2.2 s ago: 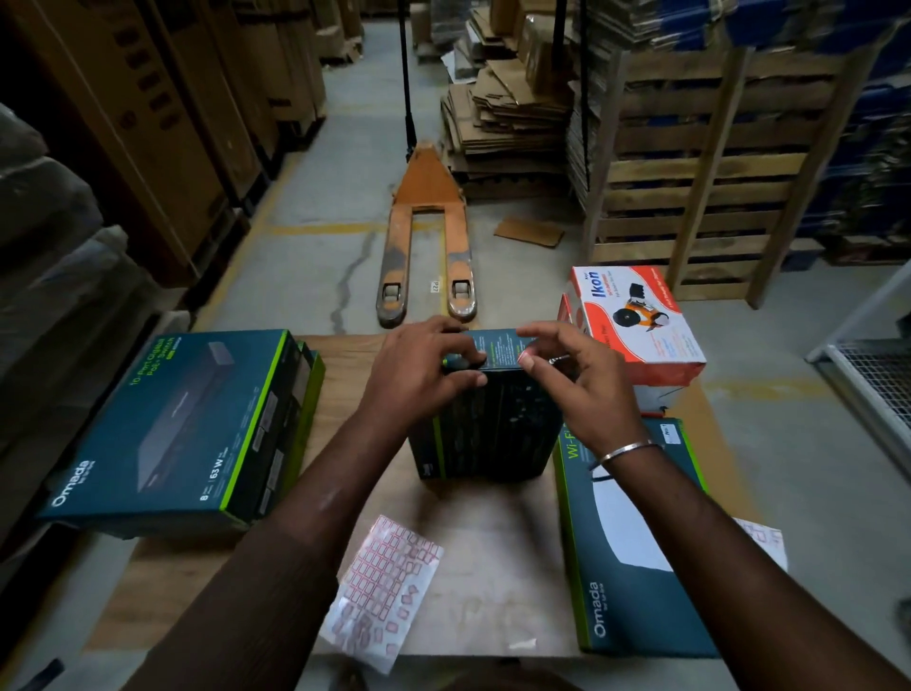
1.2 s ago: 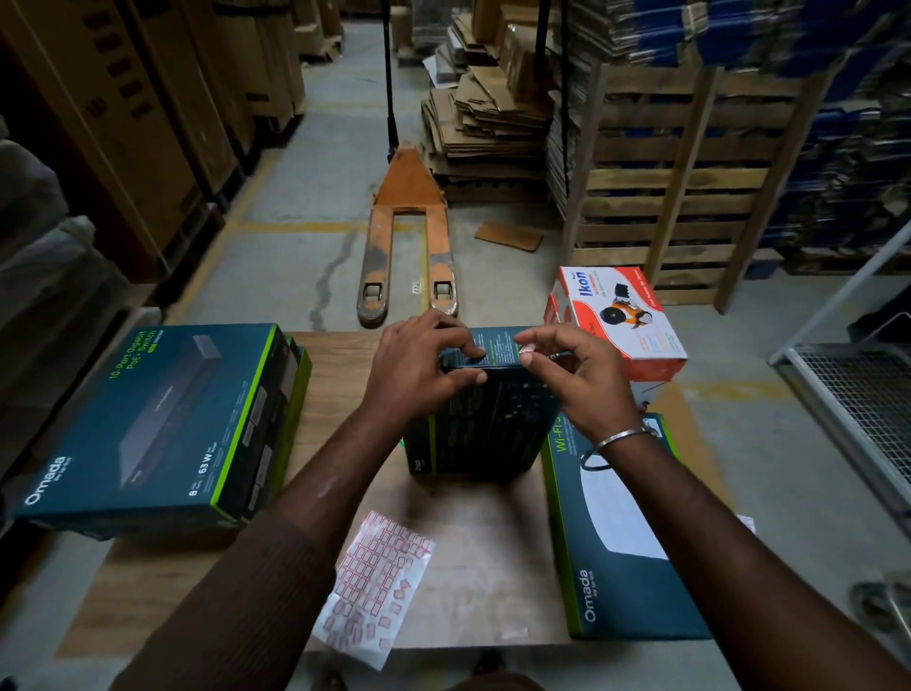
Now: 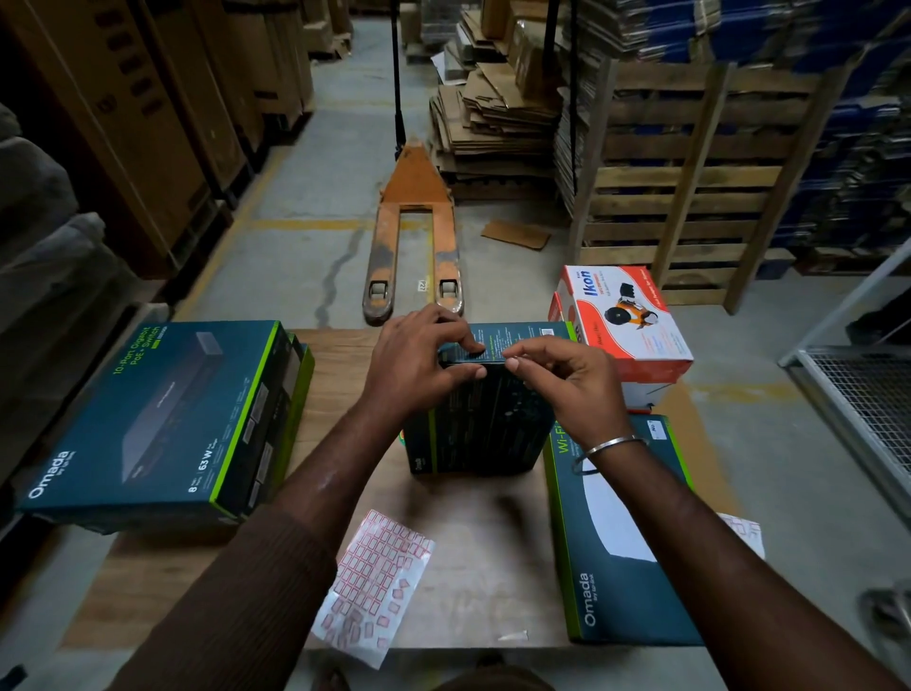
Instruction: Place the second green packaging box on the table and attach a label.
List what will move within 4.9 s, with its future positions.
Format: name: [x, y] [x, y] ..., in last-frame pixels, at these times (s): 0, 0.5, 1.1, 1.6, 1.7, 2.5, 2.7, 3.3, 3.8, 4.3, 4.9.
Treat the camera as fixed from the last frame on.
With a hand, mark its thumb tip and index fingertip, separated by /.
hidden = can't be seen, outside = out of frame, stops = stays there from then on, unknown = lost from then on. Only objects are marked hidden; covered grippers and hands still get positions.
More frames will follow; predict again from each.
right hand: [515, 359]/[508, 351] [512, 357]/[503, 344] [513, 357]/[503, 339] [513, 358]/[504, 357] [512, 362]/[503, 360] [505, 356]/[486, 327] [504, 356]/[483, 328] [503, 357]/[486, 326] [499, 354]/[505, 304] [497, 362]/[500, 304] [495, 364]/[504, 300]

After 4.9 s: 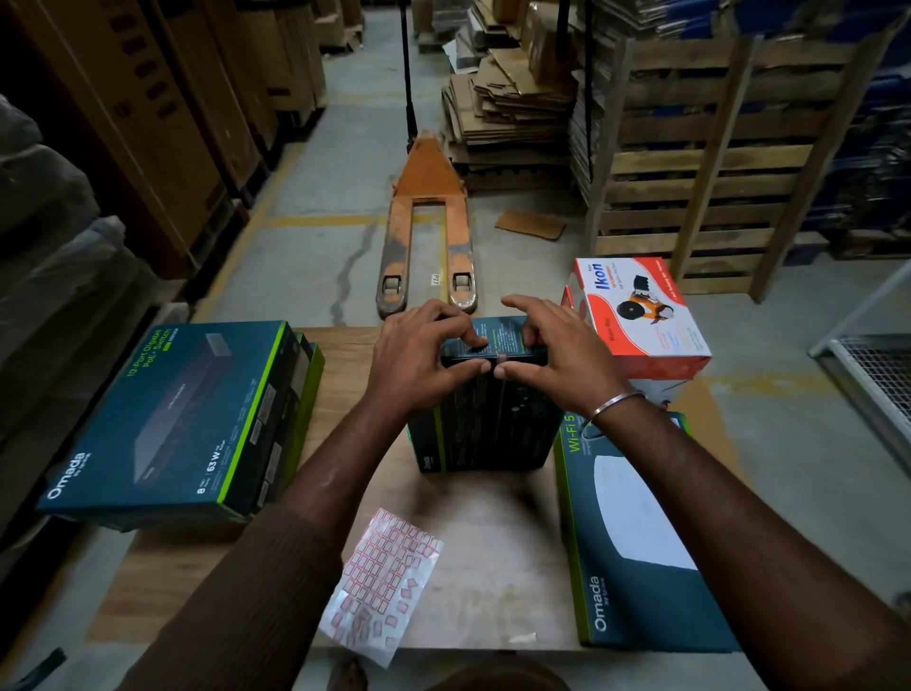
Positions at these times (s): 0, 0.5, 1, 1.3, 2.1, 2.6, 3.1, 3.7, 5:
green Omada Wi-Fi 5 box: [483, 398] [486, 397] [484, 396] [485, 394] [485, 385] [484, 378] [485, 376] [487, 378] [490, 393]
small red and white sticker: [501, 359] [501, 359] hidden hidden [499, 344] [496, 327] [494, 320] [495, 320] [496, 351]
left hand: [489, 364]/[479, 342] [489, 360]/[479, 339] [491, 362]/[479, 343] [489, 364]/[477, 344] [488, 346]/[474, 331] [490, 329]/[471, 293] [489, 324]/[463, 273] [482, 322]/[468, 281] [478, 320]/[470, 313]
right hand: [499, 364]/[507, 298] [497, 363]/[505, 299] [497, 353]/[509, 291] [498, 345]/[500, 291] [486, 319]/[497, 274] [487, 302]/[500, 260] [484, 292]/[501, 261] [520, 319]/[517, 293] [506, 333]/[545, 284]

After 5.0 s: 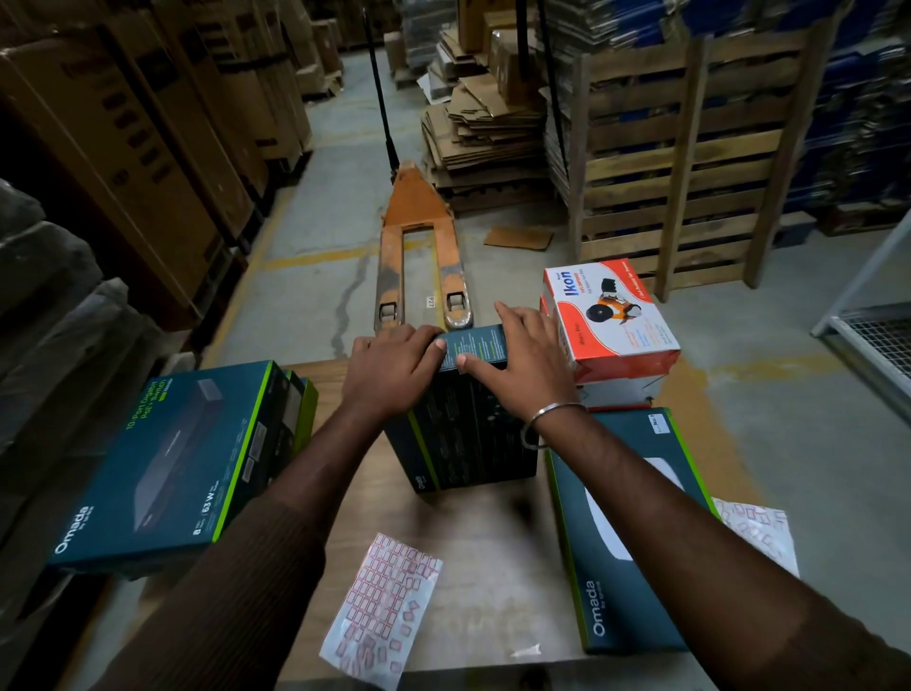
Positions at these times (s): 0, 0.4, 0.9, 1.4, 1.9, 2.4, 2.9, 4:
green Omada Wi-Fi 5 box: [460, 407] [461, 407] [461, 409] [417, 396] [412, 403] [435, 399] [419, 456] [428, 461]
left hand: [439, 340]/[436, 334] [439, 341]/[433, 335] [522, 382]/[537, 328] [367, 334]/[343, 309] [312, 374]/[294, 355] [348, 416]/[333, 367] [335, 481]/[339, 416] [442, 537]/[436, 533]
right hand: [466, 349]/[501, 299] [486, 343]/[517, 300] [522, 428]/[532, 375] [554, 420]/[557, 379] [516, 415]/[518, 377] [527, 444]/[546, 371] [515, 500]/[505, 440] [496, 468]/[514, 429]

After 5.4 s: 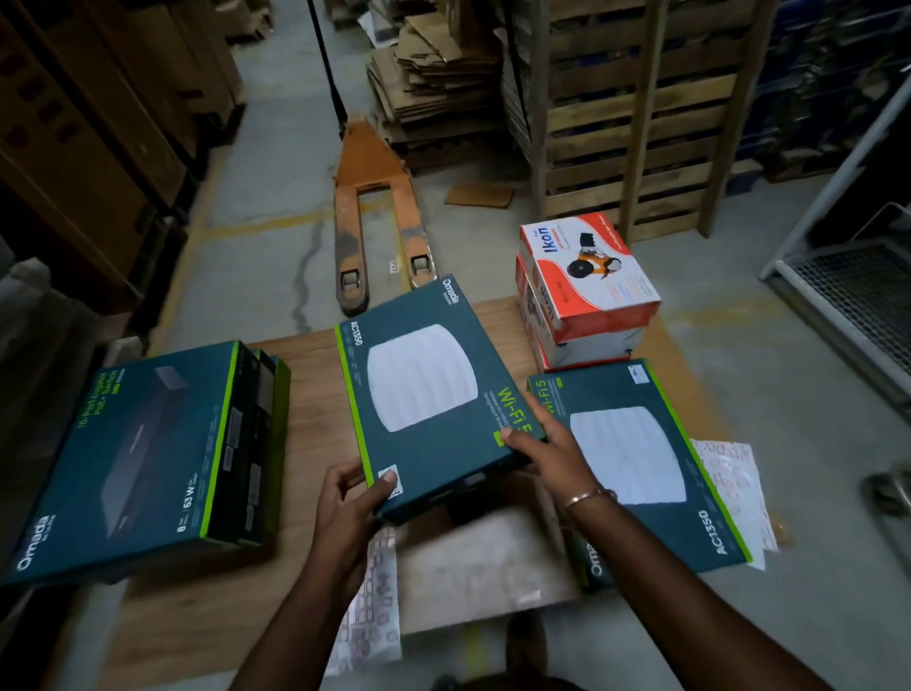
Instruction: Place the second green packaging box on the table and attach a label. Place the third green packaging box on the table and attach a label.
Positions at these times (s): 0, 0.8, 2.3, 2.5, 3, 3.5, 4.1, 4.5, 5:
green Omada Wi-Fi 5 box: [434, 396] [642, 491] [644, 455] stops
green Omada PoE switch box: [131, 456] [131, 456] [131, 456] [131, 456] [131, 456] [125, 459] [98, 416] [264, 358] [432, 440]
left hand: [394, 480]/[378, 468] [592, 600]/[571, 567] [582, 547]/[572, 517] [518, 534]/[520, 509] [187, 573]/[183, 563] [46, 529]/[56, 538] [4, 481]/outside [200, 427]/[184, 434] [376, 517]/[371, 515]
right hand: [497, 436]/[513, 394] [746, 590]/[747, 534] [714, 531]/[708, 490] [614, 532]/[594, 494] [292, 580]/[285, 564] [168, 527]/[204, 502] [154, 465]/[213, 426] [348, 415]/[343, 388] [505, 495]/[508, 456]

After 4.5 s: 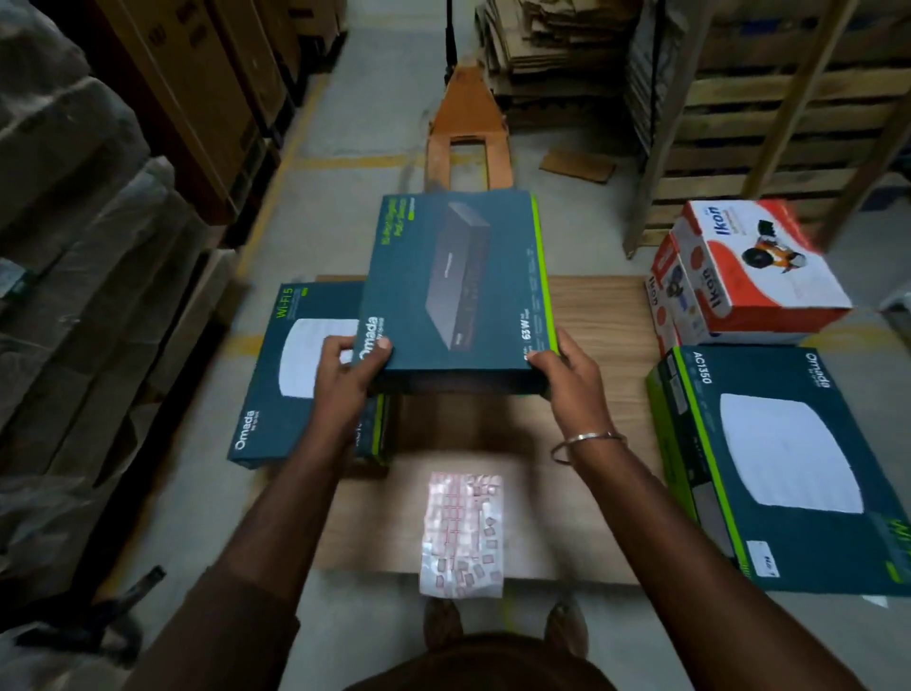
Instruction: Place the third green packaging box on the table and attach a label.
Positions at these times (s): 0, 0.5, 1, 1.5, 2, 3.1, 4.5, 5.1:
green Omada PoE switch box: [455, 288] [572, 402] [578, 427] [569, 429] [567, 421] [595, 347] [600, 351] [583, 355]
left hand: [385, 342]/[369, 346] [509, 463]/[502, 460] [531, 510]/[517, 492] [519, 420]/[506, 400] [535, 380]/[515, 370] [542, 333]/[517, 301] [668, 410]/[626, 373] [516, 348]/[508, 294]
right hand: [528, 360]/[521, 333] [643, 471]/[646, 434] [641, 497]/[637, 484] [611, 420]/[622, 406] [594, 391]/[611, 373] [672, 321]/[692, 285] [586, 272]/[561, 261] [643, 320]/[630, 258]

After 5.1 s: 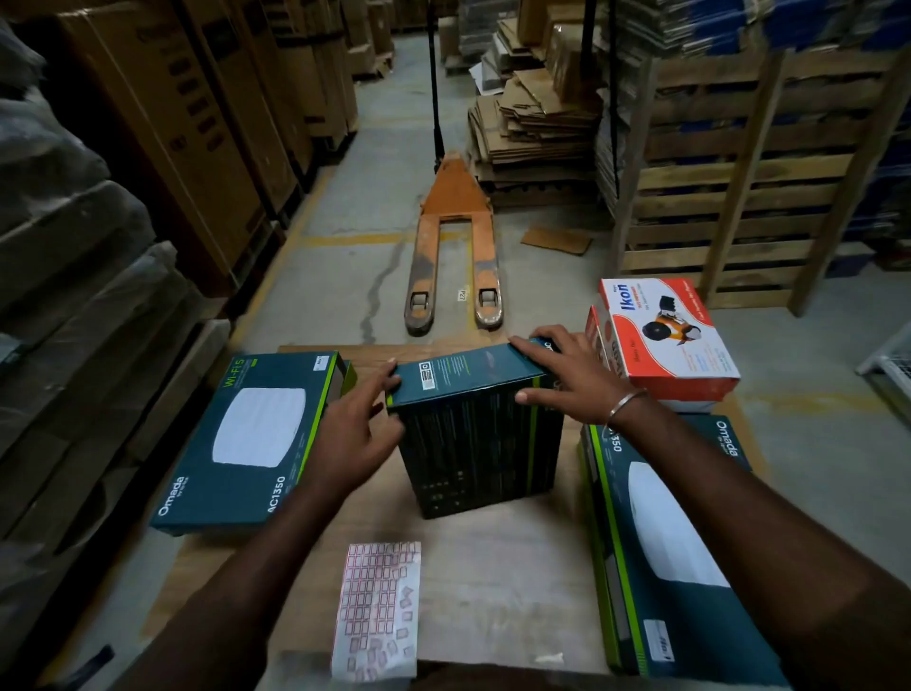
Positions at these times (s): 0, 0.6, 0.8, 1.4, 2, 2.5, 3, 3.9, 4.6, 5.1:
sheet of red and white labels: [377, 610] [377, 610] [377, 610] [377, 610] [375, 604] [363, 621] [346, 622] [326, 605] [331, 600] [314, 618]
left hand: [397, 419]/[395, 369] [411, 401]/[417, 364] [420, 414]/[415, 362] [369, 556]/[368, 502] [316, 690]/[317, 677] [330, 674]/[335, 664] [326, 665]/[335, 663] [321, 655]/[336, 645] [312, 629]/[329, 637] [309, 628]/[324, 643]
right hand: [518, 392]/[514, 335] [538, 401]/[538, 347] [537, 408]/[542, 343] [498, 476]/[486, 432] [379, 675]/[381, 621] [365, 689]/[373, 635] [344, 648]/[340, 637] [330, 653]/[330, 643] [322, 644]/[327, 638] [320, 644]/[324, 641]

